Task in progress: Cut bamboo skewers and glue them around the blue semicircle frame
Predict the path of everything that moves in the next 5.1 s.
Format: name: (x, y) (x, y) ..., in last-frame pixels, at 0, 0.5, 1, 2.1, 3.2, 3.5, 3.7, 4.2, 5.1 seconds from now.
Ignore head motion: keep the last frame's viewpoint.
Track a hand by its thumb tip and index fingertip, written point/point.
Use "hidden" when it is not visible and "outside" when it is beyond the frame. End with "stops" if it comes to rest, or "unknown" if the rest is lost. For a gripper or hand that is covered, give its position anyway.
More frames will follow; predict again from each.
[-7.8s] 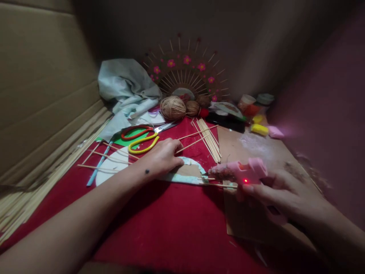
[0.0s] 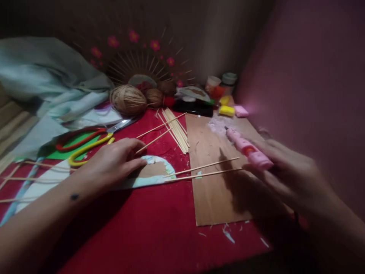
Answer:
pink hot glue gun: (254, 154) (256, 150) (267, 154) (274, 162) stops
bamboo skewer: (155, 140) (165, 123) (184, 133) (189, 163) (192, 164) (192, 163) (193, 164) (188, 166) (219, 157)
left hand: (149, 157)/(148, 154) (145, 145)/(148, 141) (162, 148)/(160, 152) (161, 163)/(161, 163) (166, 169)/(165, 170) (167, 170)/(166, 171) (166, 170)/(168, 173) stops
right hand: (256, 163)/(240, 137) (272, 161)/(266, 134) (275, 160)/(264, 142) (199, 158)/(198, 165) (201, 159)/(198, 166) (202, 159)/(199, 166) (204, 159)/(199, 166) (197, 163)/(188, 166) (183, 170)/(180, 176)

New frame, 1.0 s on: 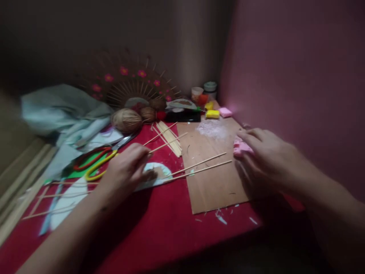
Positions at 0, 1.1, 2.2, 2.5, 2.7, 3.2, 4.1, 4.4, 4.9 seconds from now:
pink hot glue gun: (241, 147) (248, 152) stops
bamboo skewer: (168, 142) (178, 167) (181, 167) (181, 166) (181, 166) (177, 170) (202, 157) stops
left hand: (151, 157)/(151, 161) (154, 170)/(154, 170) (159, 175)/(160, 176) (160, 175)/(160, 177) (159, 175)/(161, 178) (160, 176)/(161, 180) (160, 175)/(160, 179) (160, 176)/(159, 180) (158, 174)/(159, 177)
right hand: (241, 150)/(233, 137) (186, 161)/(186, 167) (189, 161)/(187, 168) (190, 161)/(188, 168) (190, 161)/(188, 168) (184, 165)/(178, 170) (174, 174)/(173, 179) (173, 175)/(173, 179) (175, 173)/(173, 182)

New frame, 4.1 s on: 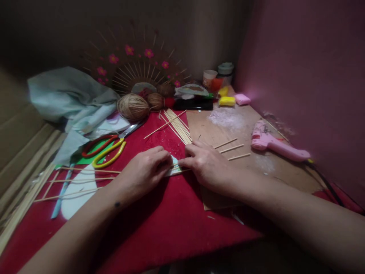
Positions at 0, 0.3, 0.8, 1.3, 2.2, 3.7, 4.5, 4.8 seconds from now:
left hand: (170, 165)/(170, 169) (170, 166)/(168, 170) (167, 164)/(168, 167) (169, 163)/(167, 170) (170, 164)/(168, 170) (170, 164)/(165, 172) (170, 169)/(170, 175) (173, 170)/(174, 177)
right hand: (184, 164)/(183, 169) (183, 165)/(182, 169) (186, 164)/(183, 173) (187, 163)/(179, 171) (188, 162)/(182, 170) (192, 165)/(184, 171) stops

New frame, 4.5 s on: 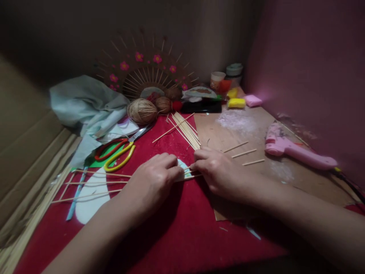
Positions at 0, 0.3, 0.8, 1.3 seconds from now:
bamboo skewer: (225, 151) (225, 151) (226, 151) (203, 162)
left hand: (180, 174)/(180, 181) (183, 176)/(184, 182) (166, 154)/(165, 156) (153, 125)/(153, 130)
right hand: (202, 170)/(191, 176) (202, 170)/(192, 177) (201, 169)/(191, 171) (210, 155)/(196, 151)

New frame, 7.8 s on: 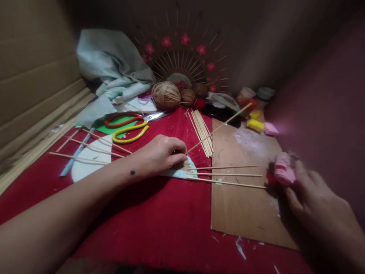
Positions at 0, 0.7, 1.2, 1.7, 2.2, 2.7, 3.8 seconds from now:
pink hot glue gun: (285, 170) (295, 189) stops
bamboo skewer: (218, 129) (237, 138) (203, 162) (206, 162) (206, 161) (205, 161) (232, 154)
left hand: (186, 157)/(185, 161) (190, 154)/(190, 157) (188, 149)/(187, 154) (186, 151)/(187, 154) (182, 157)/(184, 158) (186, 158)/(182, 159) (185, 157)/(180, 159)
right hand: (286, 183)/(293, 160) (233, 158)/(212, 145) (209, 160)/(207, 166) (211, 159)/(207, 165) (211, 159)/(206, 167) (210, 162)/(206, 166) (203, 166)/(198, 165)

